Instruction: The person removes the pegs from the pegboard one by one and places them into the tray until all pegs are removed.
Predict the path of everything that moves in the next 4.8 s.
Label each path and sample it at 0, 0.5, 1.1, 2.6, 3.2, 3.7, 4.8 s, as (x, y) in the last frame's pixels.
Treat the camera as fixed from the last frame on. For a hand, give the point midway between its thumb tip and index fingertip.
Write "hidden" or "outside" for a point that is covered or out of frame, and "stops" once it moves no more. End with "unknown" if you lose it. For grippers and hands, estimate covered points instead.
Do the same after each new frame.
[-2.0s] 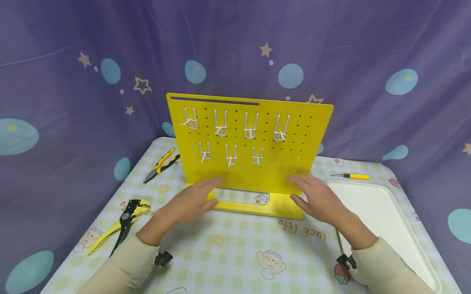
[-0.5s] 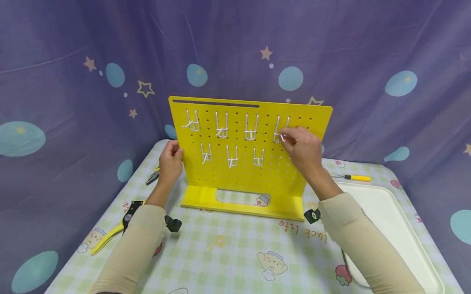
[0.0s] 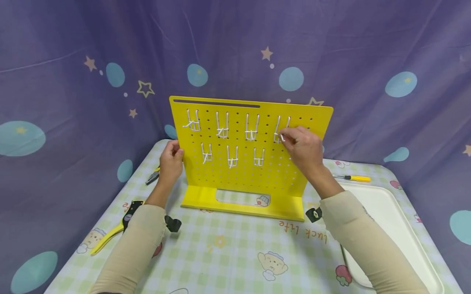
white wire peg hook: (280, 132) (282, 132) (307, 152) (346, 201) stops
right hand: (274, 134) (276, 133) (302, 155) (343, 202) (349, 192) (334, 177) (263, 166)

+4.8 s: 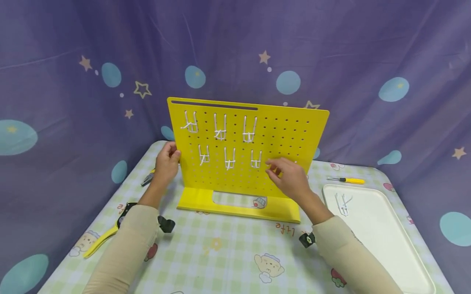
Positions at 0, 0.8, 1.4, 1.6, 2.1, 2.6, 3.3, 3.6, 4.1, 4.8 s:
white wire peg hook: (255, 161) (255, 161) (255, 160) (256, 160) (274, 165) (303, 174) (351, 180) (366, 189) (363, 203) (360, 206)
right hand: (260, 168) (251, 161) (250, 161) (251, 162) (268, 168) (299, 176) (348, 182) (360, 189) (360, 203) (366, 199)

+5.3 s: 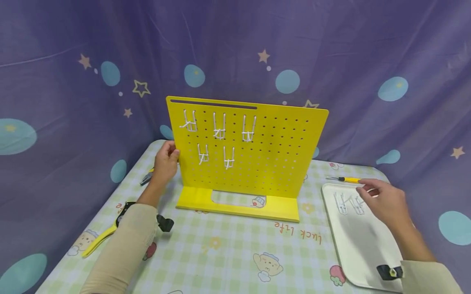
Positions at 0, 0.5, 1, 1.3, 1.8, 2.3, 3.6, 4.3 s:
white wire peg hook: (229, 159) (229, 159) (229, 159) (229, 159) (229, 159) (228, 159) (228, 160) (251, 167)
right hand: (354, 186) (314, 180) (283, 176) (263, 173) (235, 166) (222, 163) (223, 162) (244, 170)

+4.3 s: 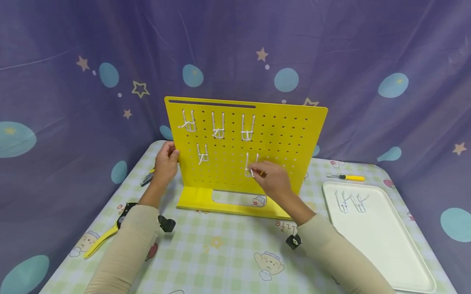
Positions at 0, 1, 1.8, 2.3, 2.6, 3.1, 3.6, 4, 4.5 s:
white wire peg hook: (251, 167) (313, 175) (358, 182) (379, 190) (380, 197) (375, 204) stops
right hand: (244, 170) (306, 178) (352, 184) (372, 192) (374, 200) (376, 202) (382, 191) (364, 183) (335, 177)

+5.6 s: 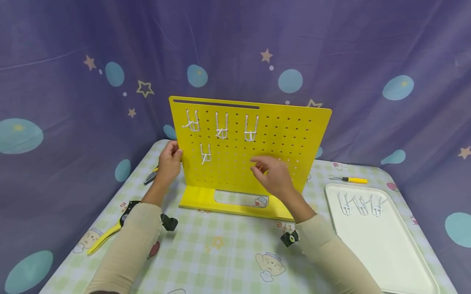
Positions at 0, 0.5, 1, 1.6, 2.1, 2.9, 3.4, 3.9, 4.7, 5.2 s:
right hand: (245, 165) (209, 160) (198, 157) stops

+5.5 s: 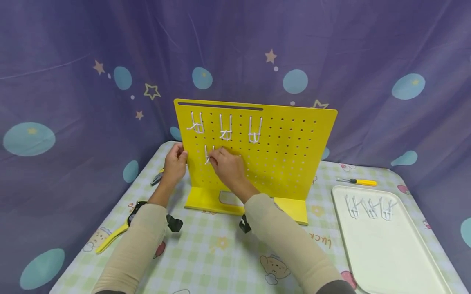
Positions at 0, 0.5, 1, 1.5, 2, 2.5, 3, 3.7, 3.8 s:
white wire peg hook: (209, 155) (208, 155) (204, 154) (209, 161) (235, 175) (270, 186) (301, 194) (332, 207) (336, 210)
right hand: (203, 156) (205, 155) (199, 156) (203, 163) (229, 178) (265, 188) (296, 197) (327, 208) (330, 211)

